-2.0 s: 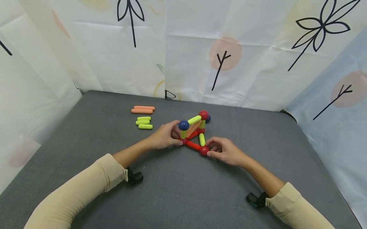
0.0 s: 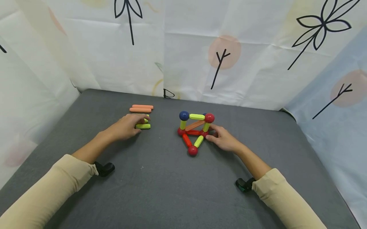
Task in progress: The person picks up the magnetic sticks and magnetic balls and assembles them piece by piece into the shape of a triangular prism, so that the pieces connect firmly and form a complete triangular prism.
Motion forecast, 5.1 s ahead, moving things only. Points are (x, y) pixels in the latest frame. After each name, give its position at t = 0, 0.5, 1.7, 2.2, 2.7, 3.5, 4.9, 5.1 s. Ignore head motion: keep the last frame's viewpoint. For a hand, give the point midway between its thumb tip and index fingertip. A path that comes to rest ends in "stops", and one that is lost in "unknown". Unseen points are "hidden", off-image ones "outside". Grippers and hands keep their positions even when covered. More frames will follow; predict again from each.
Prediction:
short lime green magnetic stick: (143, 126) (153, 127) (195, 144) stops
blue magnetic ball: (205, 115) (205, 115) (205, 115) (205, 115) (205, 115) (213, 115) (197, 137) (197, 137)
left hand: (144, 126) (152, 126) (195, 145) (177, 133) (182, 131) stops
right hand: (204, 132) (204, 132) (204, 133) (204, 133) (212, 121) (212, 114) (217, 114) (217, 117)

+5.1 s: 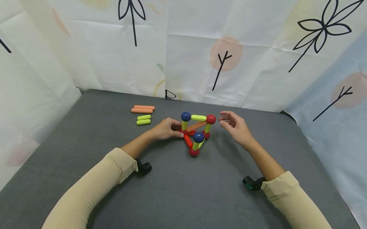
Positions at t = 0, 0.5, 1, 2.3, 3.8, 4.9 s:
long orange magnetic stick: (142, 111) (142, 111) (142, 111) (147, 105) (189, 135) (191, 137)
left hand: (184, 132) (184, 132) (170, 119) (142, 104) (188, 135) (145, 119)
right hand: (219, 118) (207, 132) stops

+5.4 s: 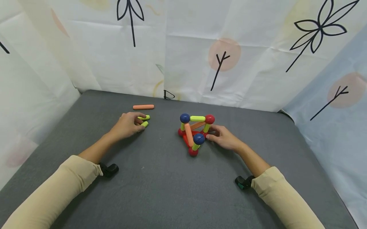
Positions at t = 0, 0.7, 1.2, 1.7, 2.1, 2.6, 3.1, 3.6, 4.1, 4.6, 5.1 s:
short lime green magnetic stick: (196, 147) (196, 147) (196, 147) (196, 147) (195, 148) (185, 141) (184, 132) (183, 130) stops
short lime green magnetic stick: (143, 125) (181, 128) (189, 128) (192, 129) (192, 128) (189, 122) (193, 116) stops
long orange magnetic stick: (189, 135) (189, 135) (189, 135) (189, 135) (189, 136) (191, 130) (193, 124) stops
blue magnetic ball: (199, 139) (199, 139) (199, 139) (199, 139) (199, 139) (188, 134) (185, 124) (185, 122) stops
left hand: (144, 123) (176, 120) (184, 122) (185, 123) (183, 137) (184, 135) (183, 130) (178, 126) (140, 102) (137, 105) (137, 104)
right hand: (205, 133) (204, 133) (204, 133) (204, 133) (204, 134) (205, 140) stops

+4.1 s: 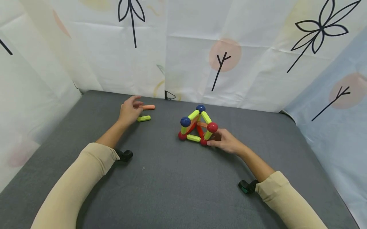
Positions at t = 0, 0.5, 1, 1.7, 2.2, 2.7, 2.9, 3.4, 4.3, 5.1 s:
long orange magnetic stick: (146, 107) (145, 108) (146, 105) (171, 133) (189, 137) (195, 135) stops
left hand: (141, 102) (138, 105) (138, 104) (173, 136) (191, 139) (197, 136) (196, 134) (197, 134) (161, 120) (144, 112)

